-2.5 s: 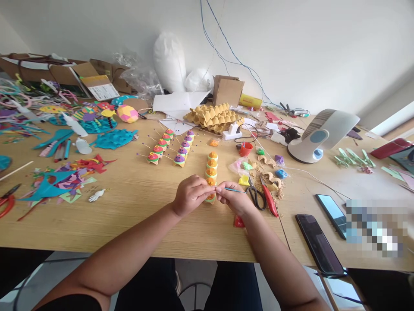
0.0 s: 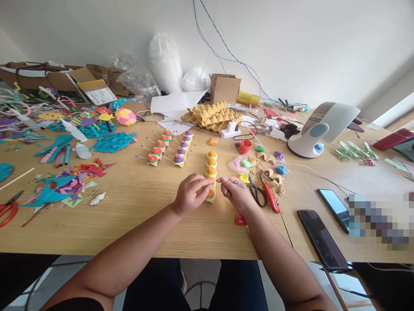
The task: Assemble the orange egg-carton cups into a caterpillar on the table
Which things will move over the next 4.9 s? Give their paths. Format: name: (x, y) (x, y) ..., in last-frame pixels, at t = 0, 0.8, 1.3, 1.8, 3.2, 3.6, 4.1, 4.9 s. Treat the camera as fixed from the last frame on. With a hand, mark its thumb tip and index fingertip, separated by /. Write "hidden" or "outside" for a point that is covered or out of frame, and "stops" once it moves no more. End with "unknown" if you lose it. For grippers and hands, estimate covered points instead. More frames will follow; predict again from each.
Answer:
thin blue sculpting tool: (237, 184) (234, 191) (230, 191) (232, 190) (230, 187) (231, 188) (235, 186) (235, 186)
left hand: (209, 186)/(214, 182) (213, 190)/(216, 184) (212, 189)/(215, 187) (213, 189)/(215, 184) (212, 188)/(215, 184) (211, 187)/(213, 186) (209, 183)/(213, 181) (207, 177)/(208, 179)
right hand: (222, 178)/(220, 184) (219, 180)/(220, 195) (215, 184)/(218, 195) (215, 183)/(218, 194) (215, 185)/(217, 189) (215, 184)/(216, 187) (220, 178)/(219, 188) (221, 178)/(219, 187)

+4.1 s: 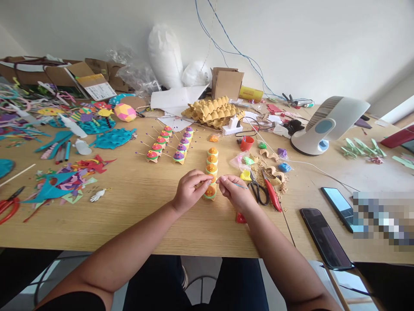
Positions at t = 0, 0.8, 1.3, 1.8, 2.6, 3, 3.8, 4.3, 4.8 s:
right hand: (221, 176)/(220, 185) (221, 175)/(220, 184) (222, 174)/(224, 187) (219, 179)/(225, 182) (218, 179)/(220, 182) (222, 172)/(227, 187) (217, 177)/(220, 187) (213, 182)/(217, 185) (215, 179)/(224, 189)

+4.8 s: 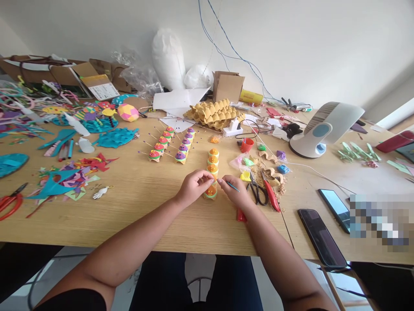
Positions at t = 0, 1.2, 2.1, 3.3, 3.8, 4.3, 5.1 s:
right hand: (216, 179)/(224, 189) (218, 178)/(224, 186) (217, 181)/(219, 184) (217, 180)/(218, 184) stops

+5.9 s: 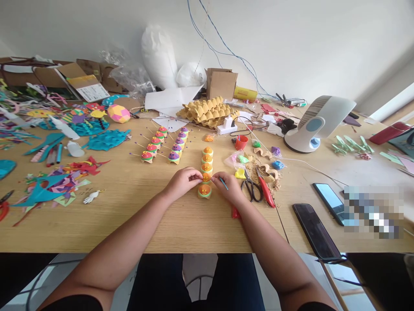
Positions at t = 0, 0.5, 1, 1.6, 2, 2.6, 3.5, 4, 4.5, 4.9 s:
thin blue sculpting tool: (223, 183) (224, 182) (223, 182) (223, 181) (222, 182) (222, 182) (220, 184) (220, 184) (227, 173) (223, 174)
left hand: (203, 180)/(202, 180) (203, 180)/(201, 179) (203, 179)/(201, 178) (202, 182)/(205, 173) (202, 183)/(206, 174) (203, 184)/(207, 174) (196, 184)/(204, 174) (200, 175)/(203, 171) stops
right hand: (211, 178)/(211, 182) (212, 176)/(216, 184) (210, 180)/(211, 181) (209, 179)/(212, 182) (208, 181)/(211, 183) (207, 182)/(212, 183) (212, 185)/(210, 177) (210, 183)/(209, 177) (225, 166)/(218, 169) (216, 174)/(219, 176)

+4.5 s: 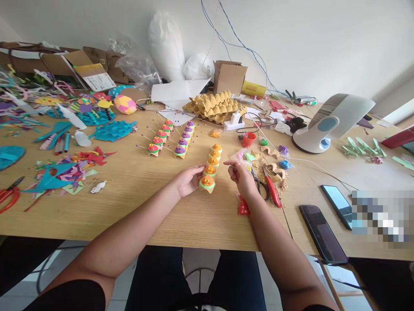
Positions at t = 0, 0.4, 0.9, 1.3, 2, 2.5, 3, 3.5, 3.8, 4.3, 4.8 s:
left hand: (205, 168)/(209, 166) (205, 169)/(210, 166) (208, 170)/(213, 167) (208, 171)/(212, 167) (208, 171)/(212, 167) (208, 171)/(213, 167) (208, 171)/(213, 167) (209, 171)/(213, 167) (210, 171)/(213, 167) stops
right hand: (233, 163)/(225, 166) (224, 170)/(226, 173) (222, 171)/(226, 173) (221, 171)/(224, 173) (222, 170)/(224, 173) (221, 171)/(224, 173) (223, 170)/(226, 173) (227, 167)/(230, 171) (223, 169)/(226, 173) (215, 174)/(222, 176) (213, 175)/(221, 177)

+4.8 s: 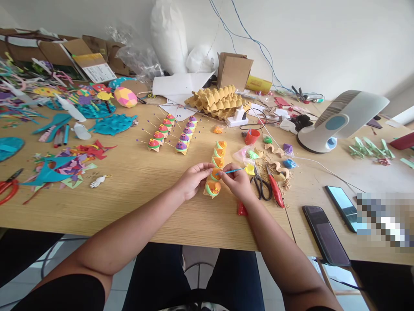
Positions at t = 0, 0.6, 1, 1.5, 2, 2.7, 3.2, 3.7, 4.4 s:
thin blue sculpting tool: (230, 171) (230, 171) (230, 171) (230, 171) (235, 167) (238, 167) (235, 167) (233, 173) (249, 160)
left hand: (215, 170)/(214, 167) (215, 170)/(214, 167) (216, 171)/(214, 168) (216, 171)/(215, 168) (212, 171)/(213, 167) (212, 179)/(216, 168) (208, 171)/(213, 165) (220, 177)/(220, 173) (225, 191)/(223, 188)
right hand: (216, 173)/(223, 175) (217, 171)/(224, 174) (218, 171)/(225, 174) (215, 173)/(223, 175) (230, 163)/(232, 168) (231, 163)/(234, 168) (234, 162)/(235, 166) (232, 172)/(229, 175) (258, 153)/(249, 158)

